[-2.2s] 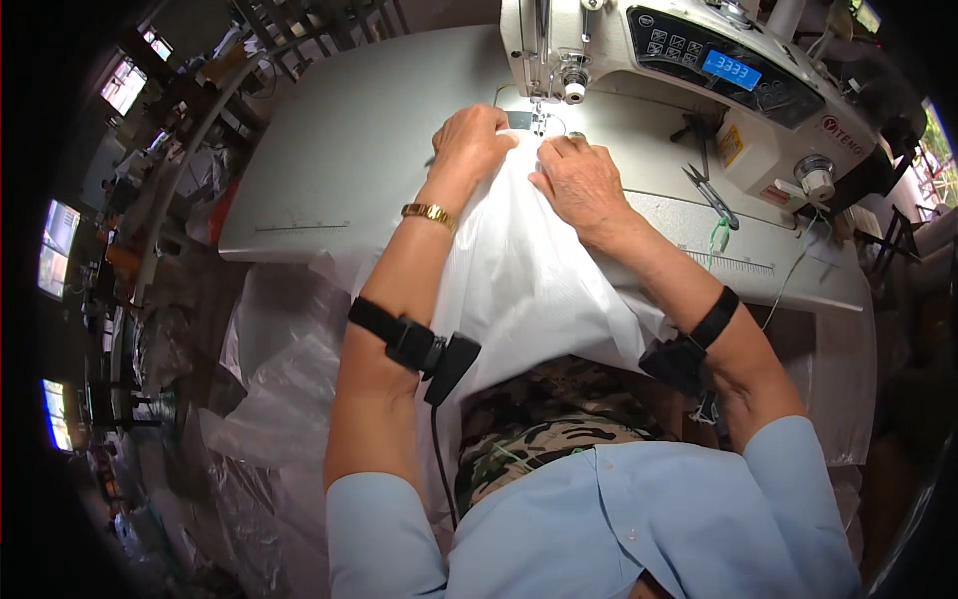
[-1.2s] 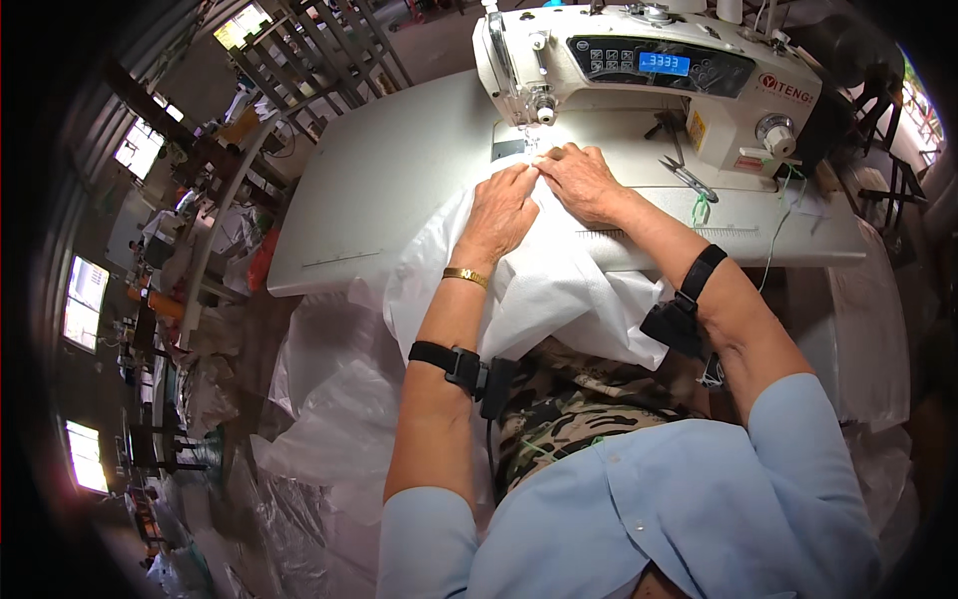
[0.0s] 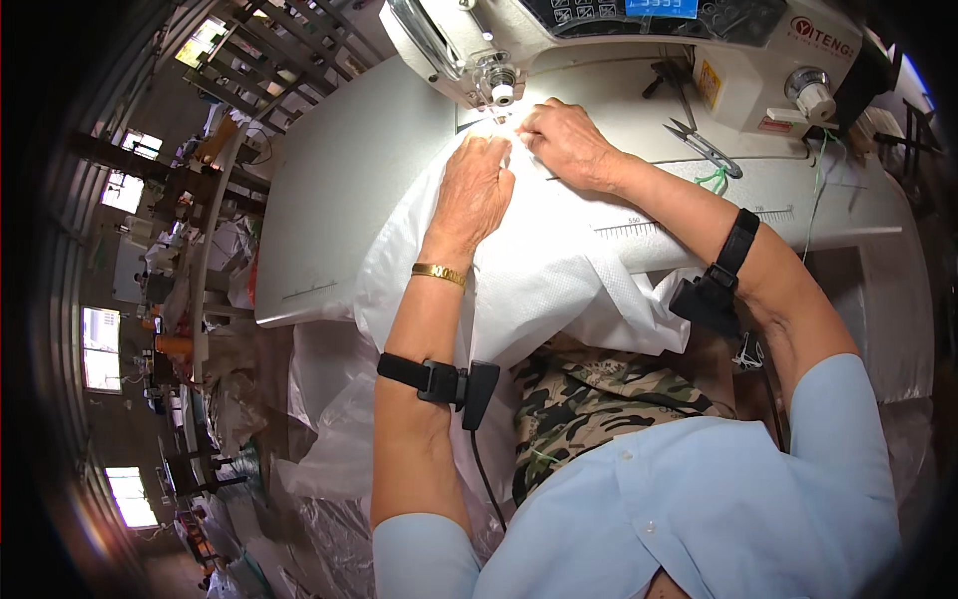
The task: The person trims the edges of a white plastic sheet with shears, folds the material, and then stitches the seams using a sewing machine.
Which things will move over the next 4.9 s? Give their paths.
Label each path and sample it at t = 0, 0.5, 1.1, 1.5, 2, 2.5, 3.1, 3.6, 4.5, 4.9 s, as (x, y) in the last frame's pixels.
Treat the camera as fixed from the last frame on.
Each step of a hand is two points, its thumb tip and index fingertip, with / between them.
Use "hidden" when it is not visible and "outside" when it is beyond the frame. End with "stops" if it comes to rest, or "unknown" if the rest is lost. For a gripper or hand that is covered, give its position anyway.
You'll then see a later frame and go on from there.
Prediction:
white woven plastic sheet: (501, 277) (499, 277) (494, 288) (485, 285) (484, 282) (464, 304) (437, 309) (450, 314) (413, 306) (411, 327)
left hand: (495, 170)/(503, 149) (500, 168)/(507, 150) (488, 187)/(505, 160) (482, 183)/(502, 155) (485, 175)/(497, 153) (536, 407)/(511, 379) (305, 419)/(279, 421) (484, 407)/(476, 387) (552, 362)/(579, 347) (514, 394)/(468, 379)
right hand: (524, 136)/(526, 128) (516, 103)/(508, 102) (516, 94)/(512, 100) (515, 100)/(511, 102) (505, 104)/(514, 112) (637, 327)/(642, 266) (623, 404)/(607, 387) (677, 380)/(652, 346) (592, 312)/(588, 303) (618, 345)/(618, 304)

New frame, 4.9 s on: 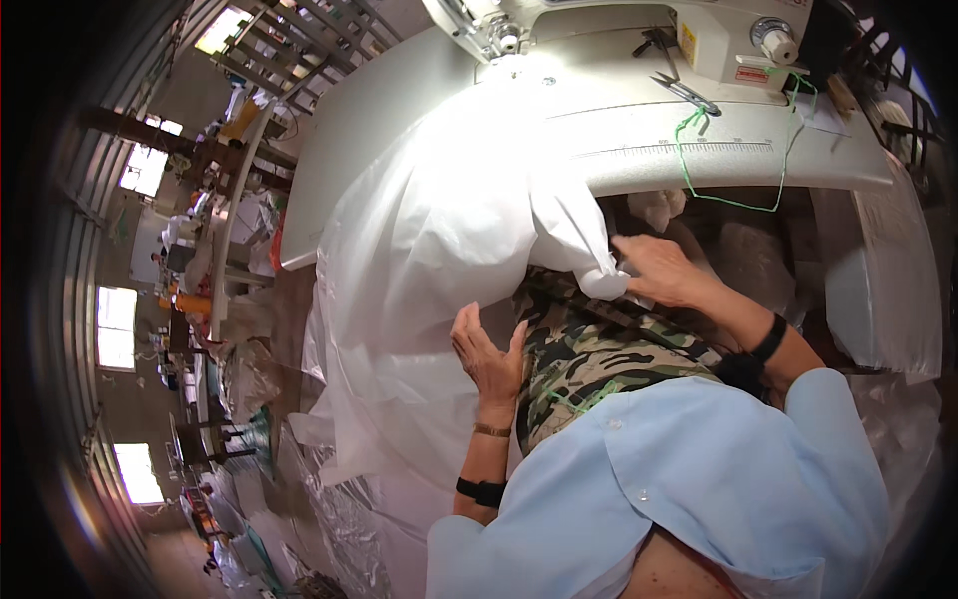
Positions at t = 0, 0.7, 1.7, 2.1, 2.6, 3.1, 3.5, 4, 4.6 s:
white woven plastic sheet: (427, 262) (425, 261) (423, 279) (428, 284) (433, 279) (437, 255) (435, 286) (447, 290) (444, 281)
left hand: (519, 324)/(475, 303) (481, 306)/(471, 298) (495, 378)/(483, 343) (519, 366)/(486, 328) (432, 335)/(433, 316) (389, 285)/(396, 289) (497, 330)/(494, 339) (541, 345)/(550, 341) (516, 315)/(523, 327)
right hand: (620, 285)/(620, 248) (542, 275)/(545, 240) (497, 431)/(504, 427) (503, 461)/(503, 435) (499, 413)/(506, 387) (474, 269)/(473, 269) (553, 303)/(556, 321) (558, 363)/(561, 355) (629, 239)/(631, 228)

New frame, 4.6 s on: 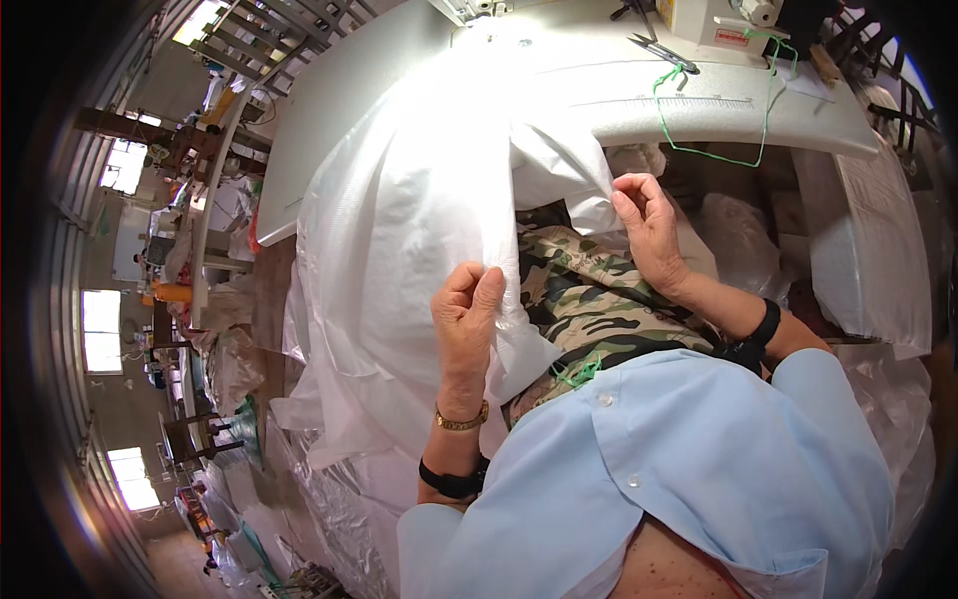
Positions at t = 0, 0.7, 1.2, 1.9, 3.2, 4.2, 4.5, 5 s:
white woven plastic sheet: (419, 240) (425, 230) (420, 232) (434, 258) (364, 160) (401, 268) (394, 275) (392, 276)
left hand: (494, 269)/(501, 283) (493, 268)/(494, 278) (521, 257)/(521, 264) (560, 265)/(562, 268) (381, 215)/(374, 212) (492, 291)/(495, 281) (487, 290)/(480, 263) (490, 266)/(480, 261)
right hand: (610, 194)/(611, 184) (637, 171)/(636, 174) (556, 260)/(581, 263) (569, 289)/(581, 291) (380, 313)/(360, 283) (491, 169)/(488, 155) (493, 168)/(492, 156) (502, 173)/(500, 162)

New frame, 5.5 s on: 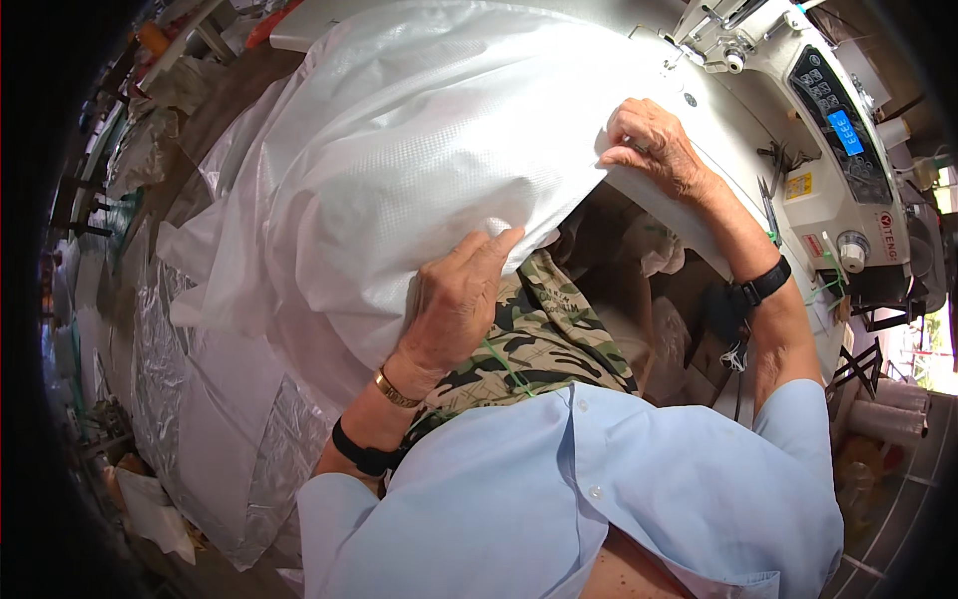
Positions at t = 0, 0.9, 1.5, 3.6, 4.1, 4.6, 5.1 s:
white woven plastic sheet: (404, 180) (475, 137) (493, 75) (373, 136) (471, 151) (439, 174) (429, 208)
left hand: (501, 256)/(517, 232) (568, 287)/(557, 287) (609, 175)/(601, 169) (272, 165)/(262, 150) (296, 210)/(291, 193) (422, 271)/(417, 253) (265, 231)/(284, 200)
right hand: (600, 164)/(619, 144) (621, 111)/(639, 98) (621, 116)/(645, 89) (538, 239)/(524, 229) (608, 310)/(599, 309) (552, 310)/(545, 298) (609, 342)/(601, 318)

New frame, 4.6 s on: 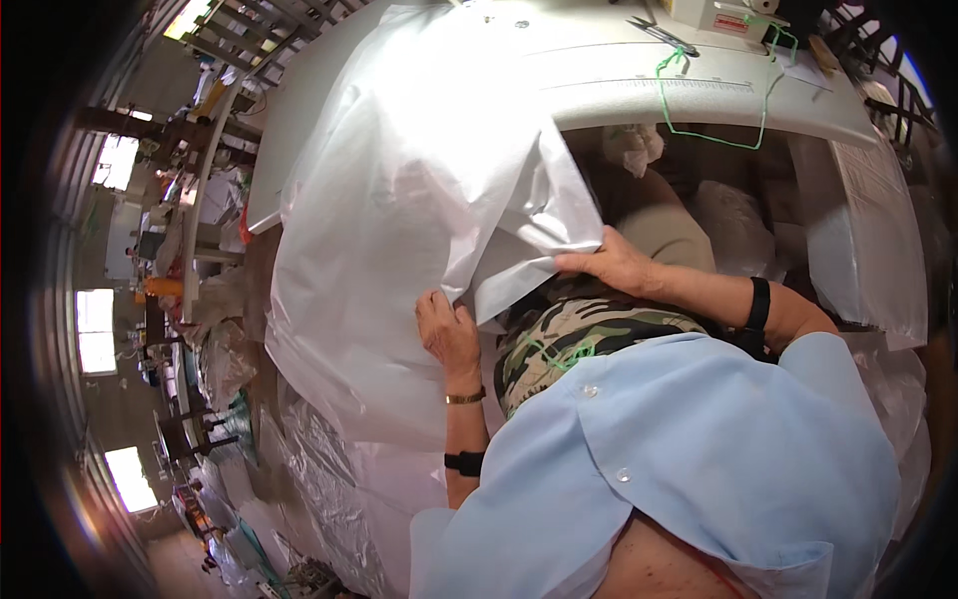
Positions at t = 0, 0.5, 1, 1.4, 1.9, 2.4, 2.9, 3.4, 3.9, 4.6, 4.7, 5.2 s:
white woven plastic sheet: (412, 232) (399, 261) (400, 245) (393, 246) (391, 248) (401, 233) (384, 249) (402, 272) (406, 270) (403, 276) (406, 274) (404, 261)
left hand: (460, 304)/(445, 293) (309, 342)/(314, 319) (348, 363)/(345, 334) (445, 344)/(447, 329) (430, 287)/(435, 277) (417, 269)/(419, 273) (445, 271)/(446, 280) (510, 287)/(508, 296) (531, 289)/(533, 294) (499, 265)/(508, 277) (499, 266)/(509, 274) (491, 272)/(497, 277)
right hand: (560, 264)/(558, 259) (631, 256)/(618, 241) (481, 344)/(449, 311) (502, 389)/(506, 375) (527, 227)/(537, 232) (552, 303)/(556, 318) (571, 244)/(546, 213) (558, 317)/(572, 304) (541, 365)/(555, 345) (558, 210)/(563, 208) (537, 237)/(539, 252) (491, 264)/(484, 264)

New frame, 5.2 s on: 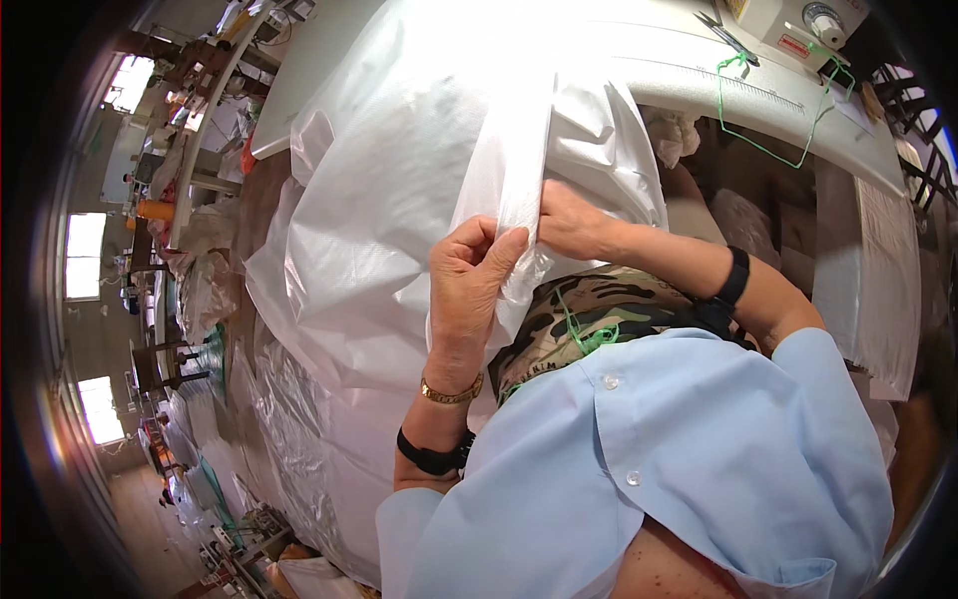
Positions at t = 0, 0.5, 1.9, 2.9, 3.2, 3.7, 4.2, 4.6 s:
white woven plastic sheet: (419, 202) (419, 199) (409, 147) (412, 163) (394, 192) (401, 218) (399, 209) (398, 189)
left hand: (516, 228)/(520, 235) (540, 228)/(529, 245) (436, 202)/(429, 202) (525, 273)/(530, 262) (523, 254)/(521, 252) (525, 254)/(517, 222) (513, 241)/(510, 226) (488, 247)/(496, 209)
right hand: (511, 222)/(501, 221) (644, 205)/(654, 200) (478, 212)/(483, 170) (482, 256)/(462, 241) (530, 166)/(534, 145) (534, 168)/(536, 147) (537, 180)/(540, 156) (535, 132)/(542, 101)

